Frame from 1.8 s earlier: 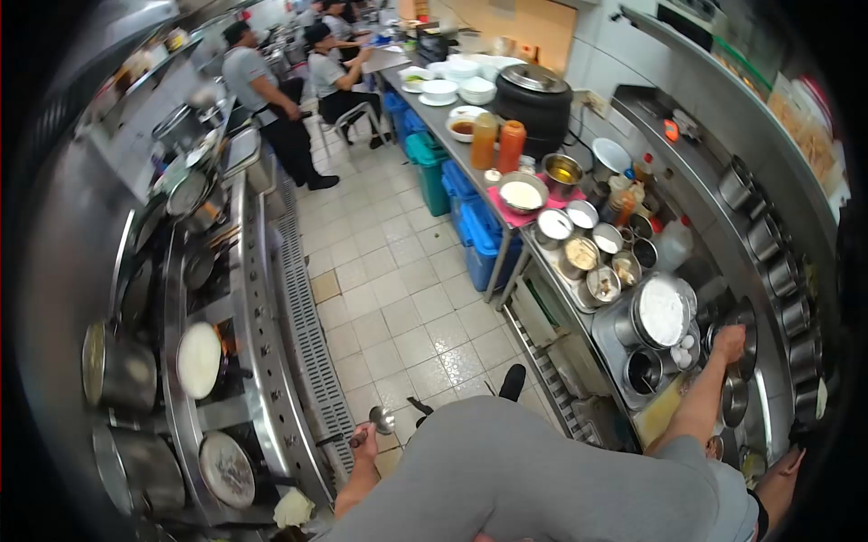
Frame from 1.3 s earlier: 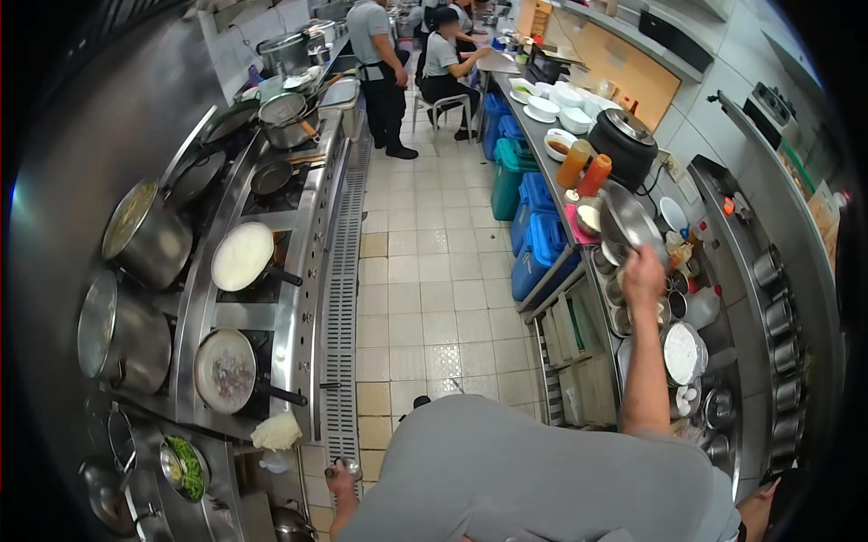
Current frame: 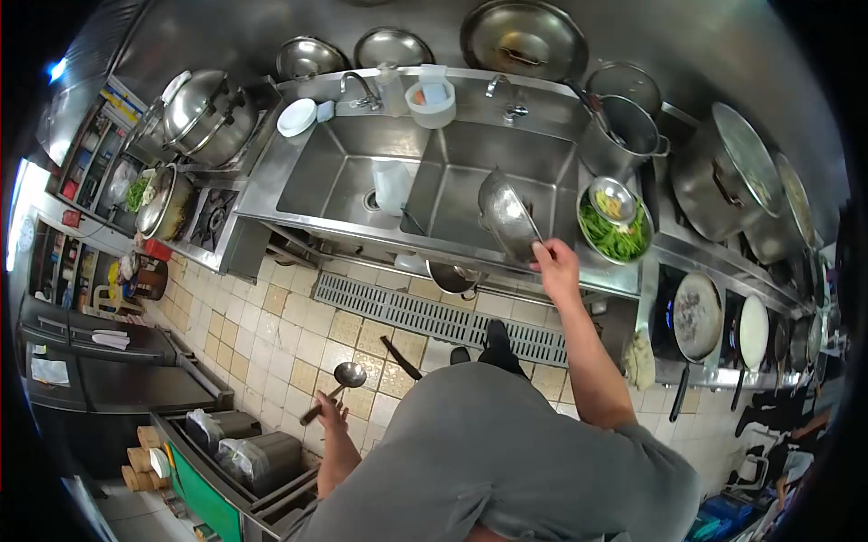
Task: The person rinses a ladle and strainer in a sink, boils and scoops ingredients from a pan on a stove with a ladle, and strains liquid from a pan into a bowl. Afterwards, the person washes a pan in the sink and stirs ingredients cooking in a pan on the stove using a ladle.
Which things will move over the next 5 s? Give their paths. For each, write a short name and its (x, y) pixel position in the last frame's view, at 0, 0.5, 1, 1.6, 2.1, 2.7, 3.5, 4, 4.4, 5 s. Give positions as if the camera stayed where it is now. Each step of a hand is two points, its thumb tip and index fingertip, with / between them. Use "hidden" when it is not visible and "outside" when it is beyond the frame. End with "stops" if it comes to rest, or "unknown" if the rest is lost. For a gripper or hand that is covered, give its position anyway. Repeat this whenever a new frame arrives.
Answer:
steel ladle with wooden handle: (336, 392) (355, 396) (258, 280) (338, 157) (426, 159) (458, 165) (481, 172) (490, 156) (490, 162) (477, 178)
round steel strainer bowl: (509, 215) (479, 209) (487, 211) stops
left hand: (318, 388)/(326, 391) (312, 402)/(325, 403) (222, 306)/(238, 301) (280, 166)/(291, 170) (404, 150)/(405, 150) (457, 144)/(451, 144) (483, 156)/(485, 152) (495, 139)/(494, 136) (492, 147)/(492, 144) (482, 179)/(481, 177)
right hand: (535, 242)/(535, 250) (467, 233)/(472, 234) (523, 100)/(523, 105) (469, 134)/(466, 133) (554, 319)/(555, 320) (515, 461)/(510, 462) (515, 450)/(509, 451) (542, 422)/(542, 421) (527, 440)/(527, 438) (511, 448)/(510, 447)

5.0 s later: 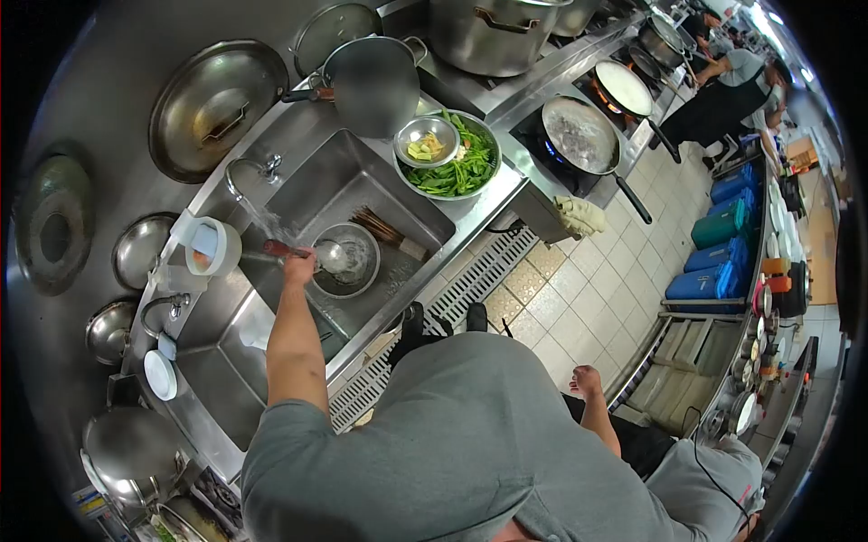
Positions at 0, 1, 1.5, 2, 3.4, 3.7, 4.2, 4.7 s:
steel ladle with wooden handle: (309, 253) (283, 234) (290, 223) (282, 232) (303, 241) (302, 245) (302, 250) (310, 246)
left hand: (314, 250)/(310, 248) (279, 232)/(275, 225) (278, 215)/(275, 206) (270, 222)/(266, 215) (283, 232)/(275, 227) (283, 231)/(272, 232) (284, 235)/(273, 241) (295, 230)/(290, 226)

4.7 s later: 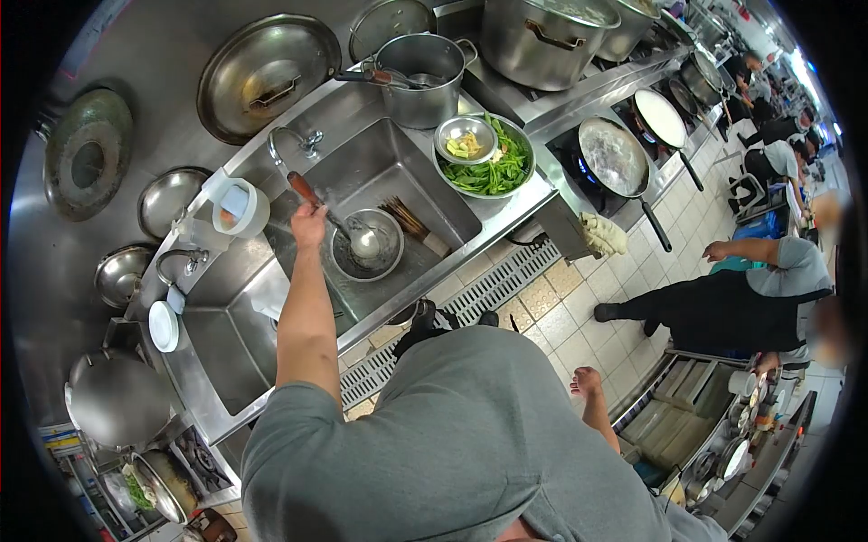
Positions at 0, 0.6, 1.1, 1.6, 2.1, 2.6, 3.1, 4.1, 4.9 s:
steel ladle with wooden handle: (338, 222) (340, 228) (320, 280) (298, 319) (307, 290) (414, 235) (537, 348) (629, 377) (671, 365)
chrome faucet handle: (313, 140) (313, 140) (313, 140) (313, 140) (313, 140) (313, 140) (310, 137) (416, 151) hidden
left hand: (326, 204)/(322, 200) (322, 198)/(319, 201) (285, 269)/(287, 277) (253, 335)/(266, 335) (278, 291)/(288, 293) (340, 181)/(330, 163) (343, 137)/(313, 132) (560, 262)/(565, 243) (712, 205)/(710, 212)
right hand: (576, 369)/(573, 368) (575, 366)/(573, 367) (485, 267)/(480, 264) (285, 178)/(285, 180) (320, 263)/(335, 286) (437, 261)/(438, 242) (548, 380)/(553, 388) (617, 381)/(615, 386) (664, 370)/(661, 379)

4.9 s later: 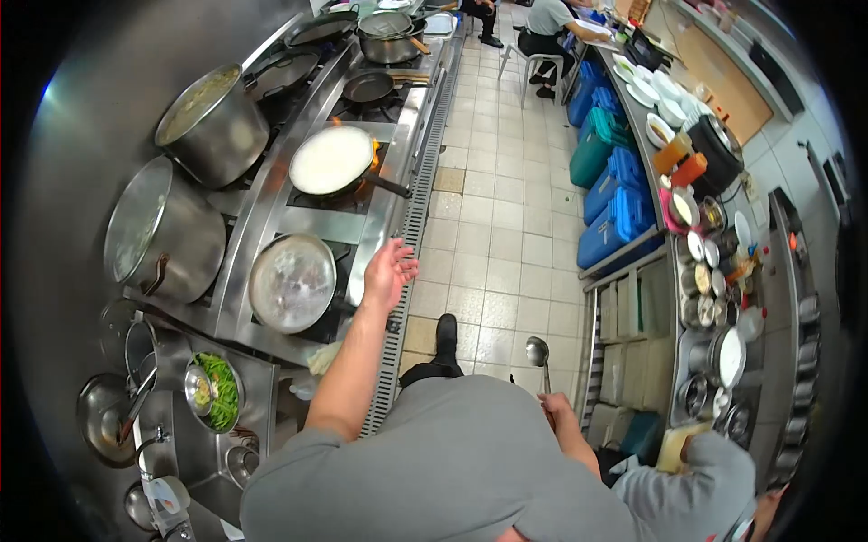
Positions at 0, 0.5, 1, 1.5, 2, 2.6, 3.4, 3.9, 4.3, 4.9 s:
steel ladle with wooden handle: (545, 377) (585, 331) (589, 282) (581, 213) (603, 266) (573, 214) (592, 246) (580, 226) (581, 221) (441, 113)
metal stove knob: hidden hidden (405, 204) (404, 195) (405, 191) (404, 194) (407, 193) (400, 224) hidden hidden
left hand: (391, 240)/(403, 241) (440, 220)/(441, 228) (414, 190)/(409, 209) (405, 185)/(403, 196) (409, 182)/(405, 197) (404, 186)/(407, 197) (405, 185)/(408, 196) (399, 220)/(408, 234) (375, 173)/(387, 179) (403, 243)/(409, 255)
right hand: (538, 390)/(542, 401) (574, 352)/(575, 356) (590, 293)/(592, 298) (586, 222)/(589, 222) (601, 272)/(606, 276) (577, 220)/(581, 225) (593, 254)/(597, 258) (583, 234)/(587, 238) (578, 234)/(583, 234) (464, 132)/(461, 131)

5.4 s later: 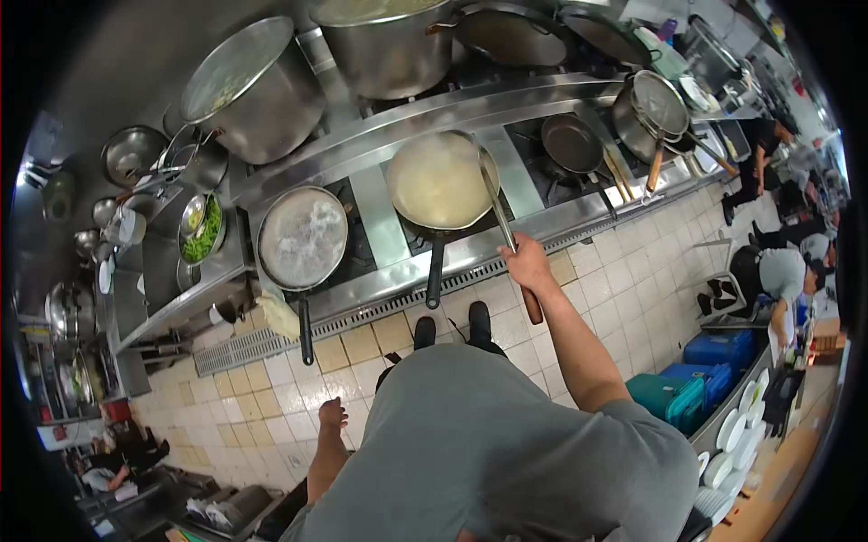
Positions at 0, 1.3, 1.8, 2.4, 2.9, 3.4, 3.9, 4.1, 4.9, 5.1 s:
steel ladle with wooden handle: (505, 228) (505, 227) (508, 220) (483, 228) (487, 236) (498, 251) (491, 260) (491, 265) stops
left hand: (339, 394)/(344, 398) (343, 395)/(344, 397) (342, 390)/(344, 390) (342, 393)/(344, 394) (340, 387)/(341, 388) (360, 361)/(358, 361) (371, 332)/(368, 328) (378, 310)/(375, 306) (434, 214)/(430, 211) (435, 212)/(432, 211)
right hand: (502, 247)/(509, 241) (508, 249)/(509, 258) (509, 244)/(515, 244) (483, 239)/(487, 249) (497, 245)/(486, 252) (510, 266)/(501, 275) (505, 292)/(499, 290) (505, 300)/(502, 299) (507, 312)/(511, 314) (509, 313)/(513, 316)

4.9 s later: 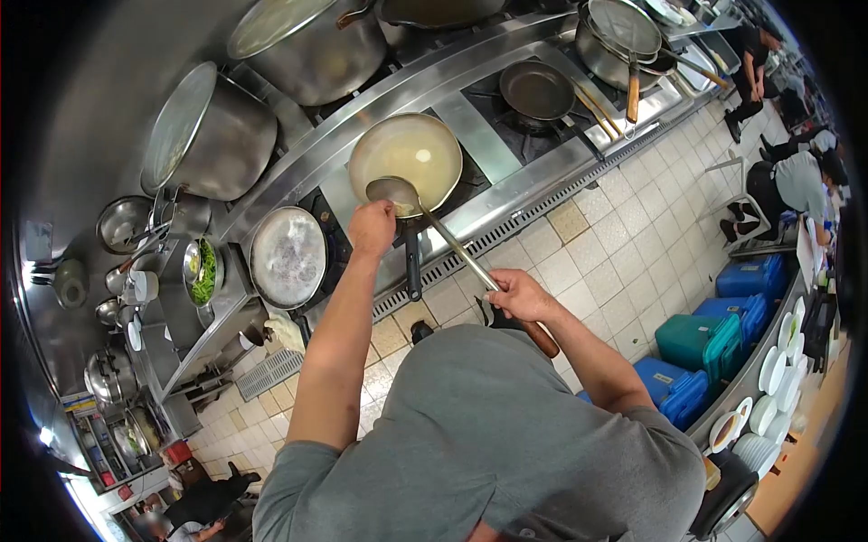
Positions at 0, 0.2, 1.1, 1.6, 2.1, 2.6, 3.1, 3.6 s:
steel ladle with wooden handle: (457, 248) (459, 250) (459, 201) (428, 210) (403, 232) (422, 249) (546, 255) (679, 354)
left hand: (394, 206)/(391, 204) (395, 203)/(394, 203) (344, 389)/(340, 384) (281, 345)/(274, 341) (261, 346)/(257, 340) (175, 424)/(172, 415) unknown
right hand: (485, 293)/(490, 295) (486, 294)/(492, 297) (467, 229)/(471, 229) (456, 212)/(444, 194) (408, 244)/(412, 229) (431, 265)/(432, 250) (579, 269)/(575, 254) (703, 358)/(697, 356)

